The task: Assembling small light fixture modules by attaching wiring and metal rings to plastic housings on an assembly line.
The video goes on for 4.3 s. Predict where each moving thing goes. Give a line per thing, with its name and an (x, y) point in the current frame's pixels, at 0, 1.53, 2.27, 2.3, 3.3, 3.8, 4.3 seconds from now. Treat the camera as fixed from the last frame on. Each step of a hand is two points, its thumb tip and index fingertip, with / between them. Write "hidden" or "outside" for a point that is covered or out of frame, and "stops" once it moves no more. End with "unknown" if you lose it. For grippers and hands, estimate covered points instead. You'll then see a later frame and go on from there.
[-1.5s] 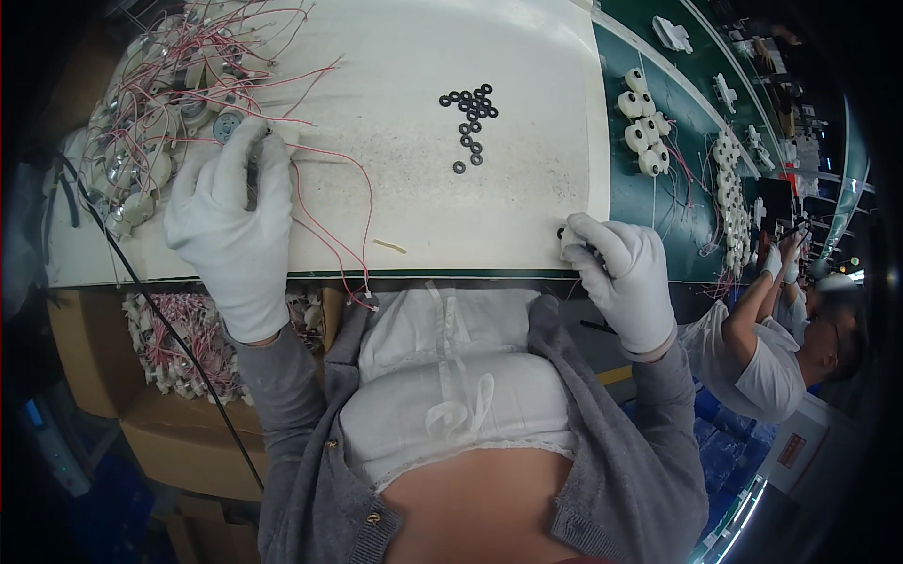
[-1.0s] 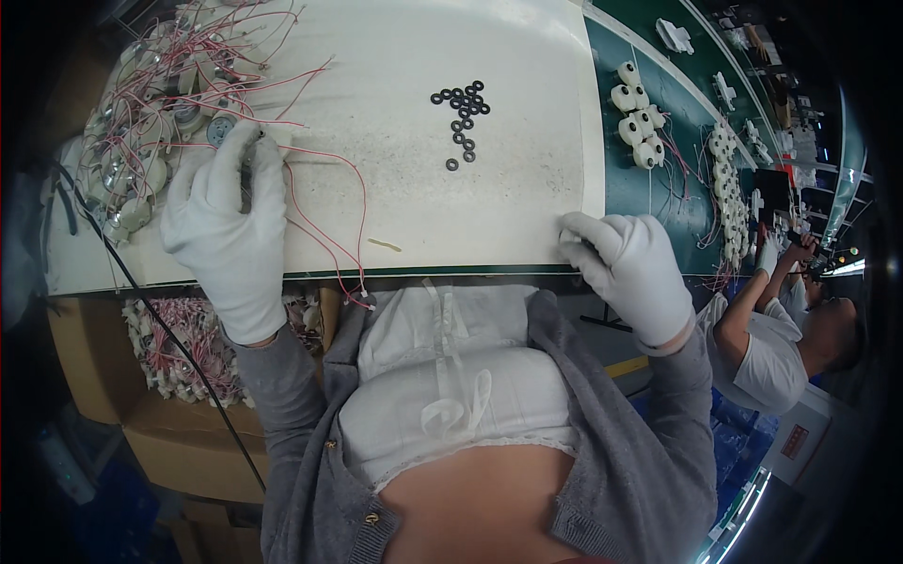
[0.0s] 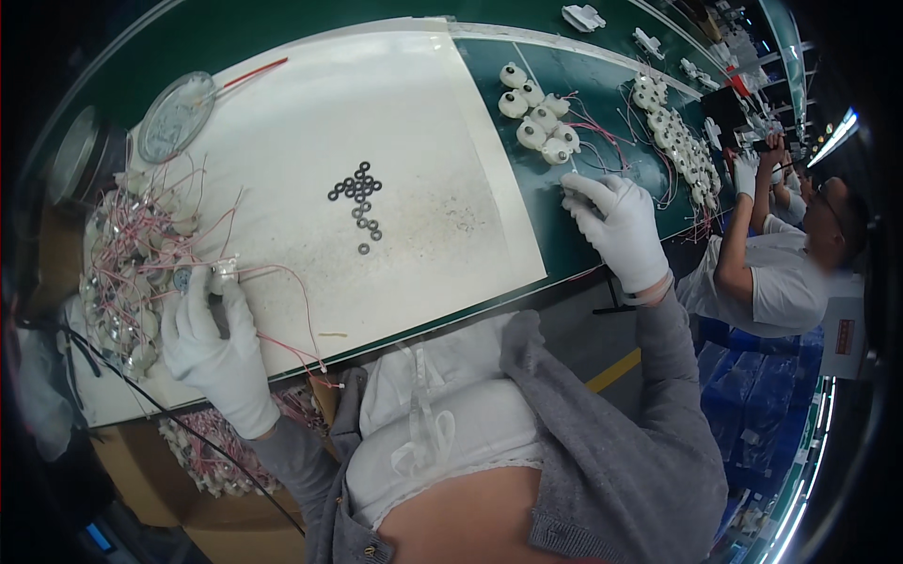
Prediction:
white motor module with red wires: (583, 202) (574, 123) stops
white motor module with red wires: (223, 275) (249, 278) (374, 269) (394, 261) (450, 151) (420, 165) (397, 173)
left hand: (223, 286)/(202, 268) (261, 287)/(233, 269) (287, 335)/(263, 314) (274, 335)/(251, 314) (210, 397)/(161, 359) (239, 280)/(217, 267) (241, 283)/(215, 271)
right hand: (571, 205)/(569, 180) (561, 212)/(553, 183) (355, 273)/(320, 206) (395, 250)/(338, 193) (434, 164)/(455, 155) (422, 174)/(402, 156) (414, 168)/(378, 161)

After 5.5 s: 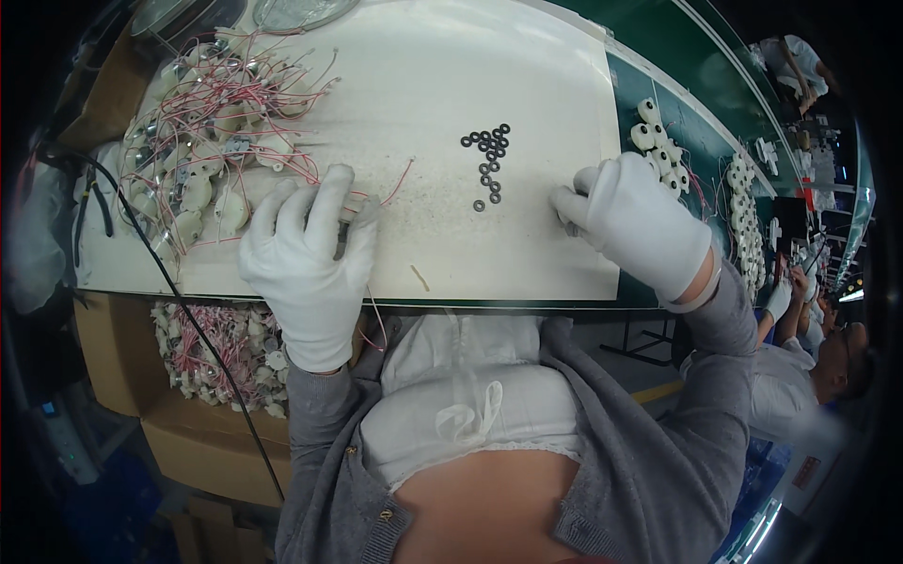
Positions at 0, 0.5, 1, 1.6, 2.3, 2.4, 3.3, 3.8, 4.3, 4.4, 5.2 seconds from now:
white motor module with red wires: (573, 221) (607, 236) (652, 244) (661, 128) (688, 138) (688, 138) (688, 138) (688, 138) (688, 138) (688, 138) hidden
white motor module with red wires: (350, 219) (333, 214) (321, 217) (314, 217) (311, 209) (311, 209) (319, 210) (319, 212) (326, 213) (329, 211) (407, 237)
left hand: (365, 211)/(345, 172) (339, 214)/(332, 169) (334, 210)/(320, 173) (323, 211)/(305, 175) (324, 205)/(303, 167) (323, 205)/(303, 169) (325, 201)/(313, 169) (329, 204)/(311, 169) (337, 209)/(325, 177) (337, 208)/(324, 175) (455, 299)/(448, 288)
right hand: (586, 212)/(579, 197) (626, 238)/(619, 219) (628, 251)/(646, 216) (671, 131)/(644, 106) (675, 187)/(690, 164) (669, 187)/(686, 164) (679, 197)/(676, 182) (679, 135)/(670, 111) (684, 153)/(674, 135) (678, 152)/(669, 131) (488, 248)/(404, 226)

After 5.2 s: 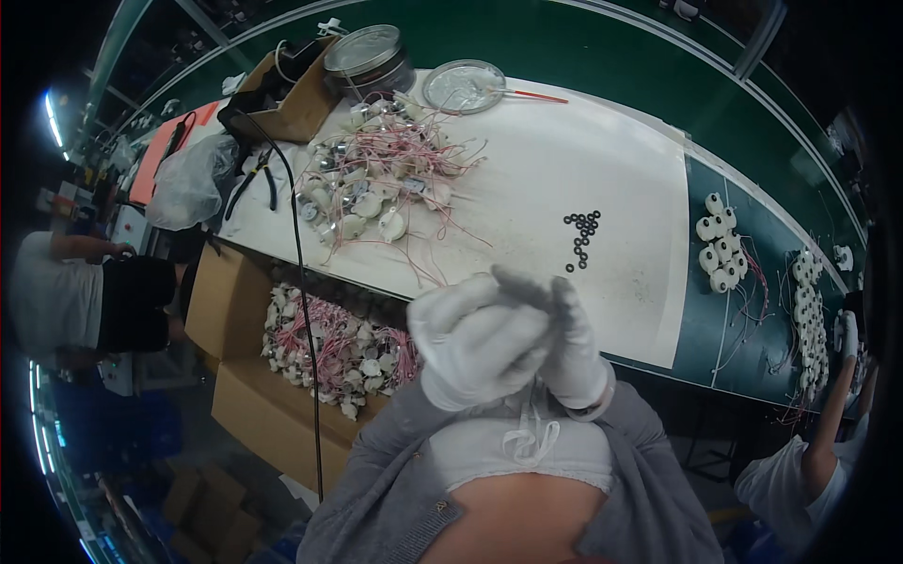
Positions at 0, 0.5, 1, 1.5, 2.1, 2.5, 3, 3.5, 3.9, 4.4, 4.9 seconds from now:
white motor module with red wires: (510, 281) (552, 304) (715, 356) (724, 359) (713, 359) (675, 304) (640, 290) (608, 256) (599, 260) (629, 296) (664, 303)
pile of wired motor modules: (381, 169) (381, 169) (381, 169) (397, 167) (406, 179) (413, 198) (369, 193) (378, 195) (378, 186) stops
left hand: (535, 321)/(531, 310) (496, 268)/(466, 206) (358, 168)/(320, 141) (402, 102)/(388, 93) (427, 102)/(416, 91) (451, 153)/(440, 148) (497, 216)/(496, 185) (517, 219)/(511, 205) (531, 277)/(532, 248) (534, 284)/(536, 259) (520, 295)/(532, 263)
right hand: (565, 290)/(510, 270) (571, 264)/(530, 242) (714, 355)/(702, 276) (721, 356)/(713, 300) (736, 344)/(714, 296) (679, 303)/(674, 281) (634, 293)/(636, 270) (614, 265)/(605, 239) (611, 269)/(595, 245) (633, 296)/(630, 284) (660, 304)/(674, 284)

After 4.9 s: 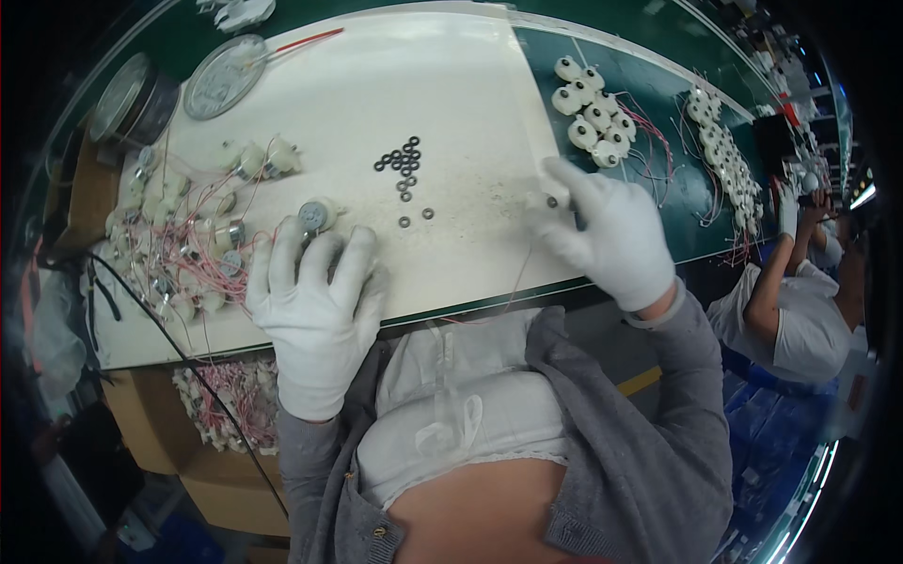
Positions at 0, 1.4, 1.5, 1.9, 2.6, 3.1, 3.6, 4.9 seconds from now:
white motor module with red wires: (547, 206) (598, 102) (598, 102) hidden hidden hidden hidden hidden
white motor module with red wires: hidden (190, 265) (195, 263) (266, 253) (713, 231) (481, 199) (459, 203) (542, 190)
white motor module with red wires: (316, 216) (316, 216) (316, 216) (316, 216) (316, 216) hidden hidden (360, 268)
small black ring: (427, 214) (427, 214) (427, 214) (427, 214) (427, 214) (427, 214) (427, 214) (542, 181)
left hand: (370, 275)/(362, 238) (158, 272)/(150, 229) (166, 270)/(155, 224) (251, 262)/(214, 199) (288, 197)/(276, 190) (335, 232)/(311, 210) (378, 261)/(358, 234) (361, 269)/(347, 231)
right hand: (544, 210)/(552, 179) (626, 107)/(613, 90) (622, 103)/(610, 87) (530, 202)/(515, 125) (724, 223)/(657, 161) (478, 213)/(466, 182) (463, 216)/(449, 189) (529, 204)/(546, 173)

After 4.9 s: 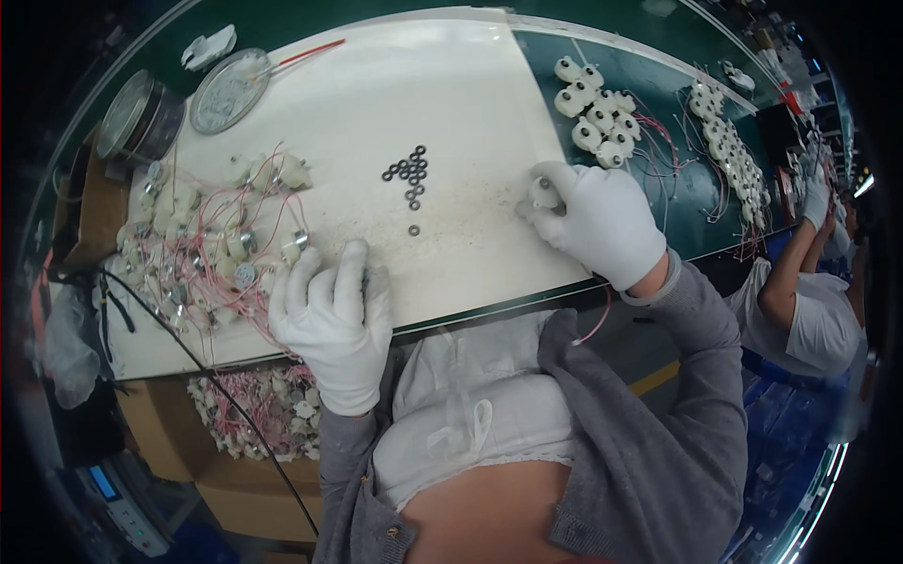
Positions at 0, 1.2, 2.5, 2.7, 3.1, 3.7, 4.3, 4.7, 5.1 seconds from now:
white motor module with red wires: (368, 278) (369, 310) (451, 208) (451, 206) (434, 210) (480, 230) (511, 201) (518, 214) (652, 125)
white motor module with red wires: hidden hidden hidden hidden hidden hidden (392, 282) (385, 282) (372, 287)
left hand: (369, 279)/(353, 243) (371, 314)/(342, 282) (387, 257)/(358, 234) (391, 258)/(365, 227) (397, 263)/(367, 233) (410, 272)/(387, 249) (409, 269)/(389, 247) (404, 272)/(385, 247) (389, 276)/(376, 248)
right hand: (532, 206)/(548, 174) (562, 169)/(555, 82) (459, 223)/(434, 191) (457, 229)/(429, 197) (447, 221)/(415, 195) (491, 230)/(470, 218) (558, 231)/(519, 217) (522, 226)/(520, 193) (645, 139)/(635, 104)

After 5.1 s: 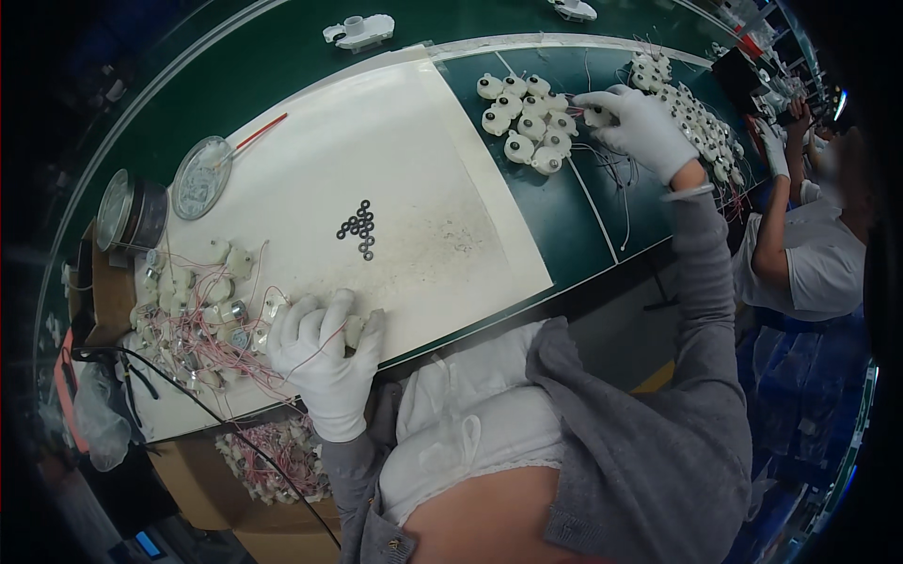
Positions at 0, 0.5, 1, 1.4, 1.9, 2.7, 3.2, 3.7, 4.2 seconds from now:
white motor module with red wires: (598, 116) (572, 114) stops
white motor module with red wires: (353, 331) (381, 326) (423, 318) (636, 205) (260, 255) (634, 130) (445, 214) (404, 227) (392, 243)
white motor module with red wires: hidden hidden hidden hidden hidden (303, 312) (286, 374) (345, 344) hidden
left hand: (368, 319)/(348, 297) (444, 343)/(409, 314) (410, 321)/(346, 254) (255, 256)/(233, 226) (291, 304)/(263, 269) (308, 314)/(287, 292) (290, 376)/(284, 345) (348, 327)/(330, 294) (344, 320)/(319, 298)
right hand: (594, 132)/(575, 100) (572, 209)/(525, 157) (444, 327)/(402, 261) (697, 222)/(599, 144) (260, 247)/(244, 199) (664, 145)/(564, 72) (449, 209)/(428, 184) (417, 235)/(385, 215) (408, 251)/(381, 239)

